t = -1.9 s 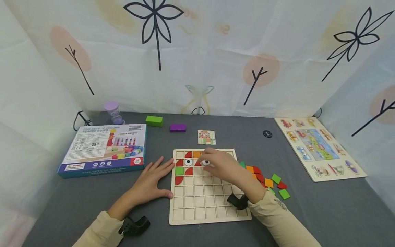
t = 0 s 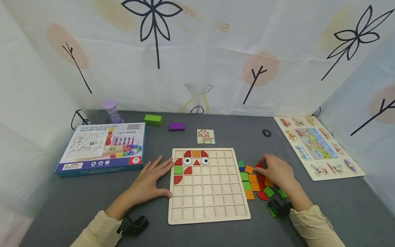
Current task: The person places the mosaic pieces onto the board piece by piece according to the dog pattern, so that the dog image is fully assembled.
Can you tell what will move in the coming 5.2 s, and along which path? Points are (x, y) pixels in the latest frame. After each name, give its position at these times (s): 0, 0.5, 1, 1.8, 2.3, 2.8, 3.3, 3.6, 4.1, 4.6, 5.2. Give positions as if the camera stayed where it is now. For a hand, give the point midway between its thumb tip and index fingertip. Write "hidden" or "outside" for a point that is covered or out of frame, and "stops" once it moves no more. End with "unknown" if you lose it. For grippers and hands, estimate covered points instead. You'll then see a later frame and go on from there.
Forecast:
red quarter-circle tile: (259, 167) (255, 162) (192, 176) (188, 179) stops
red quarter-circle tile: (260, 178) (260, 178) (260, 178) (260, 178) (260, 178) (261, 177) (261, 174) (261, 174) (260, 171) (227, 166) (205, 168)
right hand: (254, 169) (248, 165) (188, 180) (190, 177) (255, 167) (257, 178) (254, 173) (257, 174) (256, 174) (221, 169) (199, 170)

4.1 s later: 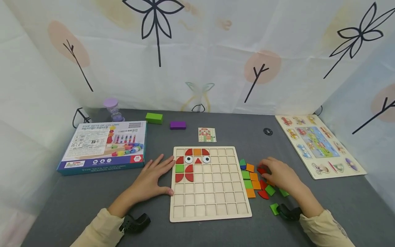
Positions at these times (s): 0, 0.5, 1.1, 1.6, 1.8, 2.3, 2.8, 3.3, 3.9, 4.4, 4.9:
red quarter-circle tile: (262, 170) (228, 164) (206, 166) stops
red quarter-circle tile: (263, 185) (263, 185) (263, 185) (263, 185) (263, 185) (263, 185) (263, 185) (264, 182) (264, 179) (238, 172) (208, 175)
right hand: (257, 173) (222, 168) (201, 169) (238, 168) (255, 173) (259, 187) (260, 188) (263, 184) (258, 182) (233, 176) (202, 177)

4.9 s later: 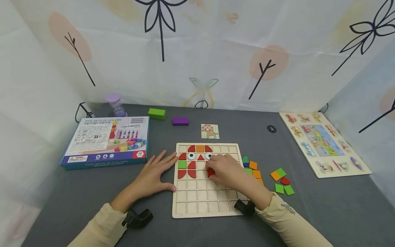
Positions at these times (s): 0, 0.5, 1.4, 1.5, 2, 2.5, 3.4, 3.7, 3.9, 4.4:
orange square tile: (253, 165) (253, 165) (253, 165) (253, 165) (252, 158) (209, 168) (201, 174) stops
green square tile: (249, 172) (249, 172) (249, 172) (249, 172) (249, 172) (249, 172) (249, 172) (249, 172) (249, 172) (237, 170)
right hand: (205, 175) (208, 174) (251, 166) (249, 166) (247, 161) (205, 170) (206, 171) (239, 170) (246, 173) (233, 174)

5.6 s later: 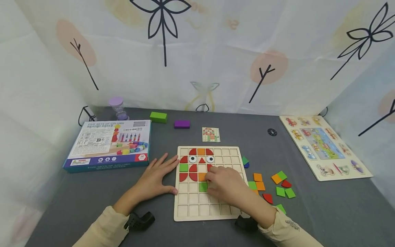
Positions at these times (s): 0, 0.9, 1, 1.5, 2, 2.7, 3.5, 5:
green square tile: (252, 185) (252, 185) (251, 184) (253, 180) (214, 190) (204, 197) stops
green square tile: (281, 209) (281, 209) (281, 209) (281, 209) (281, 209) (281, 209) (280, 209) (205, 208)
right hand: (205, 186) (248, 187) (247, 186) (249, 183) (210, 193) (199, 201) (274, 212) (200, 212)

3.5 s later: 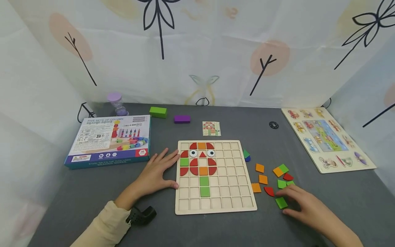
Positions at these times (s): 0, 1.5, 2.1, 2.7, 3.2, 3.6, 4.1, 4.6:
green square tile: (281, 202) (206, 203) stops
orange square tile: (260, 168) (260, 168) (260, 168) (259, 168) (226, 175) (215, 180) stops
right hand: (275, 206) (201, 206) (225, 184) (253, 170) (220, 177) (208, 182) (212, 181) (257, 178)

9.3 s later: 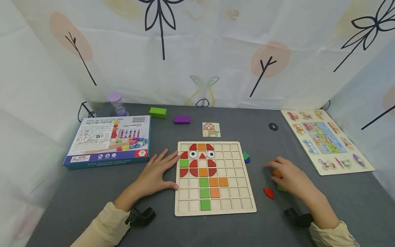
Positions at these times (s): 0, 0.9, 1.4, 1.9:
orange square tile: (277, 174) (259, 174) (228, 193) (225, 193)
right hand: (264, 174) (253, 176) (222, 195) (219, 195)

